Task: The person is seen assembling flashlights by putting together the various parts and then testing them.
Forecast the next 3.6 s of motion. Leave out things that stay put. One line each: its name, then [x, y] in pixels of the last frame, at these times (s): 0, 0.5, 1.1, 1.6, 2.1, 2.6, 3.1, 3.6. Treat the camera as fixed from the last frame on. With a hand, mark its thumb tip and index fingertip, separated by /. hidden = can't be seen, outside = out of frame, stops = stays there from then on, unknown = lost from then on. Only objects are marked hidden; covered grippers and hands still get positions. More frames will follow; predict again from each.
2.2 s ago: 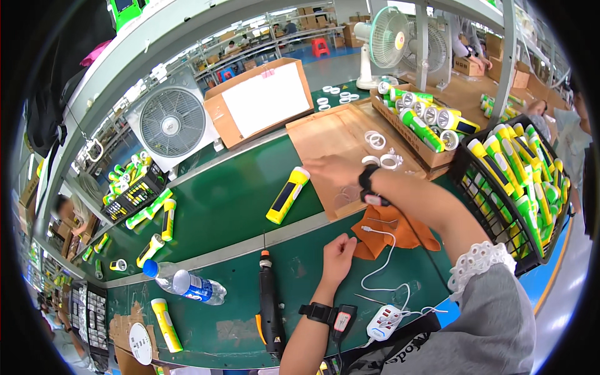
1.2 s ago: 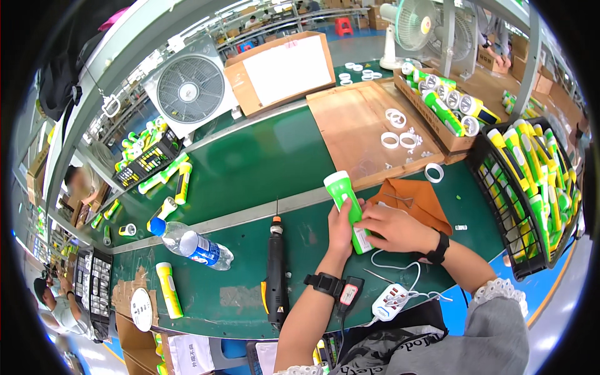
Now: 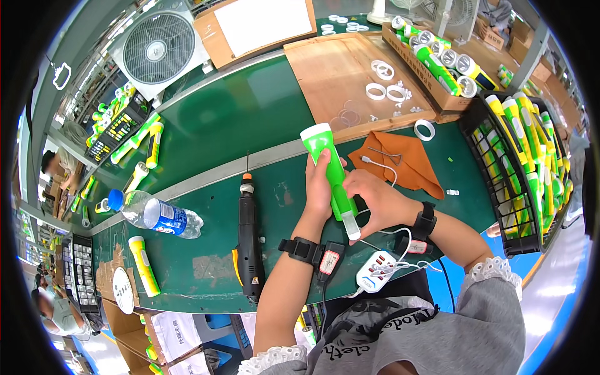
green and yellow flashlight: [330, 172] [332, 172] [327, 172] [331, 170] [350, 164] [356, 166] [324, 154] [327, 158]
white USB charging cable: [392, 182] [374, 206] [370, 219] [368, 214] [374, 212] [380, 206] [381, 207] [374, 207]
left hand: [325, 150]/[329, 148] [331, 151]/[337, 152] [307, 149]/[328, 154] [323, 152]/[334, 153] [364, 179]/[342, 141] [370, 189]/[348, 143] [325, 157]/[329, 140] [319, 153]/[338, 146]
right hand: [353, 240]/[345, 196] [366, 156]/[372, 152] [357, 179]/[355, 171] [358, 169]/[355, 162] [373, 153]/[371, 146] [375, 156]/[374, 150] [377, 154]/[376, 151] [356, 192]/[344, 182]

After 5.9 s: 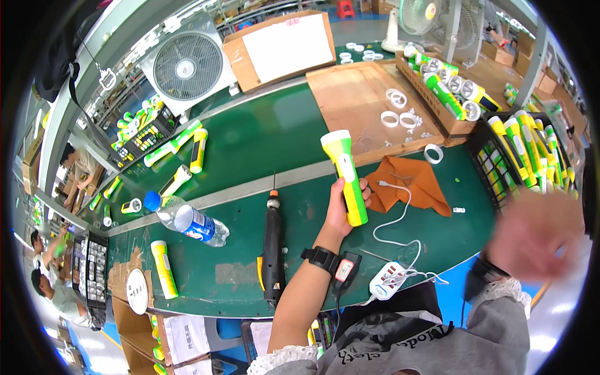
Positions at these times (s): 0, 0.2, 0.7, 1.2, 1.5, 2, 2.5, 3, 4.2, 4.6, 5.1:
green and yellow flashlight: [346, 177] [367, 176] [556, 129] hidden hidden hidden hidden hidden hidden hidden hidden
green and yellow flashlight: [198, 150] [198, 150] [198, 150] [198, 150] [198, 150] [198, 150] [195, 142] [250, 114] [351, 192] [336, 185] [344, 185]
left hand: [332, 181]/[350, 176] [372, 195]/[367, 172] [365, 190]/[365, 178] [371, 187]/[370, 186] [369, 193]/[357, 202] [384, 200]/[381, 200] [378, 203]/[376, 201] [363, 184]/[363, 181] [339, 178]/[343, 185] [326, 170]/[336, 172] [342, 177]/[340, 168]
right hand: [464, 212]/[468, 174] [367, 201]/[369, 165] [554, 119]/[553, 119] [531, 198]/[541, 182] [365, 164]/[359, 147] [213, 171]/[202, 174] [212, 171]/[208, 170] [291, 132]/[283, 114] [358, 220]/[353, 206] [371, 234]/[362, 219] [361, 207]/[371, 194]

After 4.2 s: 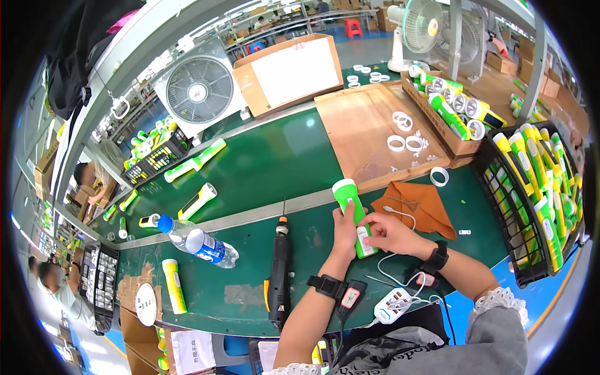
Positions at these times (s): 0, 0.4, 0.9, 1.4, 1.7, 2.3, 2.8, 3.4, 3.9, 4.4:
green and yellow flashlight: [355, 217] [343, 210] [350, 210] [359, 207] [374, 211] [376, 209] [344, 200] [362, 196] [368, 191] [536, 147]
white USB charging cable: [382, 260] [382, 260] [382, 260] [388, 253] [395, 246] [396, 245] [393, 251] stops
left hand: [348, 201]/[352, 206] [335, 193]/[345, 195] [350, 201]/[349, 191] [360, 205]/[357, 189] [381, 220]/[361, 188] [388, 227]/[372, 192] [333, 198]/[348, 186] [356, 202]/[351, 187] [379, 220]/[361, 187] [354, 202]/[360, 200]
right hand: [365, 242]/[361, 228] [378, 257]/[370, 242] [368, 229]/[379, 216] [388, 201]/[389, 198] [391, 202]/[387, 193] [393, 201]/[390, 193] [384, 216]/[381, 211] [377, 228]/[386, 211] [372, 228]/[373, 197] [535, 158]/[546, 147]

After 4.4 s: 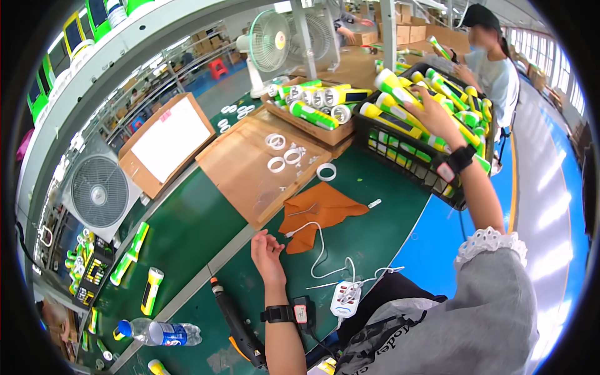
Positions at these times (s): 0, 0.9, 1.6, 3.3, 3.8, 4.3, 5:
green and yellow flashlight: [151, 291] [151, 291] [146, 283] [267, 248] [267, 250] [267, 250] [258, 251]
left hand: [261, 237]/[266, 232] [272, 233]/[272, 249] [287, 231]/[290, 232] [262, 232]/[268, 226] [263, 233]/[266, 230] [261, 235]/[266, 233] [249, 237]/[249, 232]
right hand: [405, 105]/[413, 89] [268, 194]/[257, 182] [164, 277]/[151, 263] unknown

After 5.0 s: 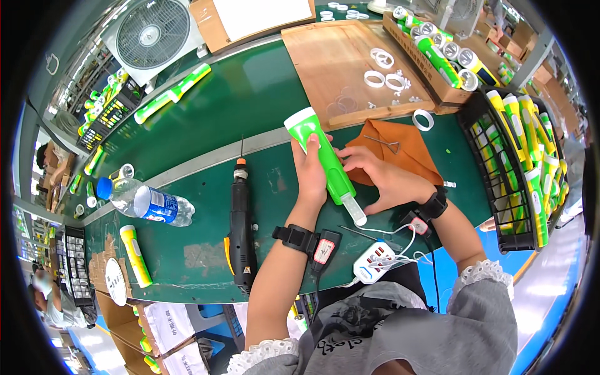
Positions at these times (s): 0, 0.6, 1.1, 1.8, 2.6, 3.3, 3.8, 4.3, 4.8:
green and yellow flashlight: [322, 157] [328, 157] [328, 158] [349, 152] [352, 149] [331, 137] [339, 133] [331, 128] [542, 120]
white USB charging cable: [367, 229] [367, 203] [376, 197] [383, 197] [380, 192] [372, 198] stops
left hand: [313, 134]/[313, 128] [331, 137]/[329, 132] [327, 137]/[329, 136] [351, 154]/[341, 127] [364, 169]/[348, 131] [318, 135]/[339, 131] [325, 137]/[326, 120] [336, 144]/[322, 123] [333, 155]/[335, 139]
right hand: [362, 203]/[347, 169] [348, 166]/[354, 147] [361, 148]/[361, 145] [370, 144]/[367, 133] [379, 142]/[374, 135] [351, 174]/[344, 163] [354, 171]/[362, 154] [352, 175]/[362, 146] [512, 120]/[537, 122]

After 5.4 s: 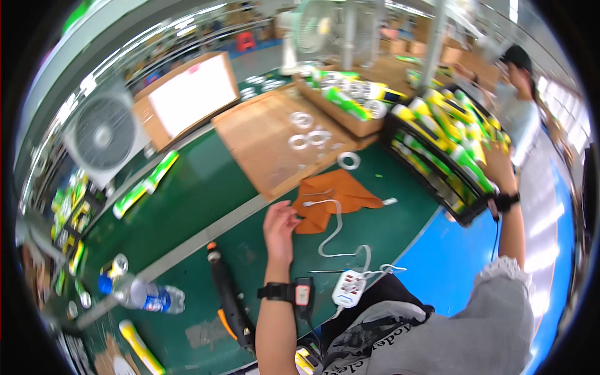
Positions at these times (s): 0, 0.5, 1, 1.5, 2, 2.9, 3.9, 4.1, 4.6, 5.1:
green and yellow flashlight: [162, 170] [162, 170] [166, 169] [189, 162] [281, 227] [271, 224] [278, 223] [294, 214] stops
white USB charging cable: [328, 239] [328, 239] [328, 239] [328, 239] [328, 239] [328, 239] [328, 237] [322, 250] [324, 248] [326, 241]
left hand: [286, 212]/[288, 202] [310, 222]/[304, 232] [315, 222]/[311, 225] [304, 222]/[301, 226] [274, 208]/[279, 201] [260, 206]/[263, 200] [271, 211]/[272, 201] [303, 219]/[276, 195] [312, 223]/[281, 198] [303, 219]/[273, 201]
right hand: [474, 162]/[476, 145] [210, 184]/[201, 173] [159, 185]/[152, 182] [185, 134]/[188, 127] [284, 212]/[280, 196] [312, 241]/[297, 237] [308, 202]/[307, 198] [307, 203]/[302, 195] [312, 203]/[309, 198] [312, 197]/[308, 192]

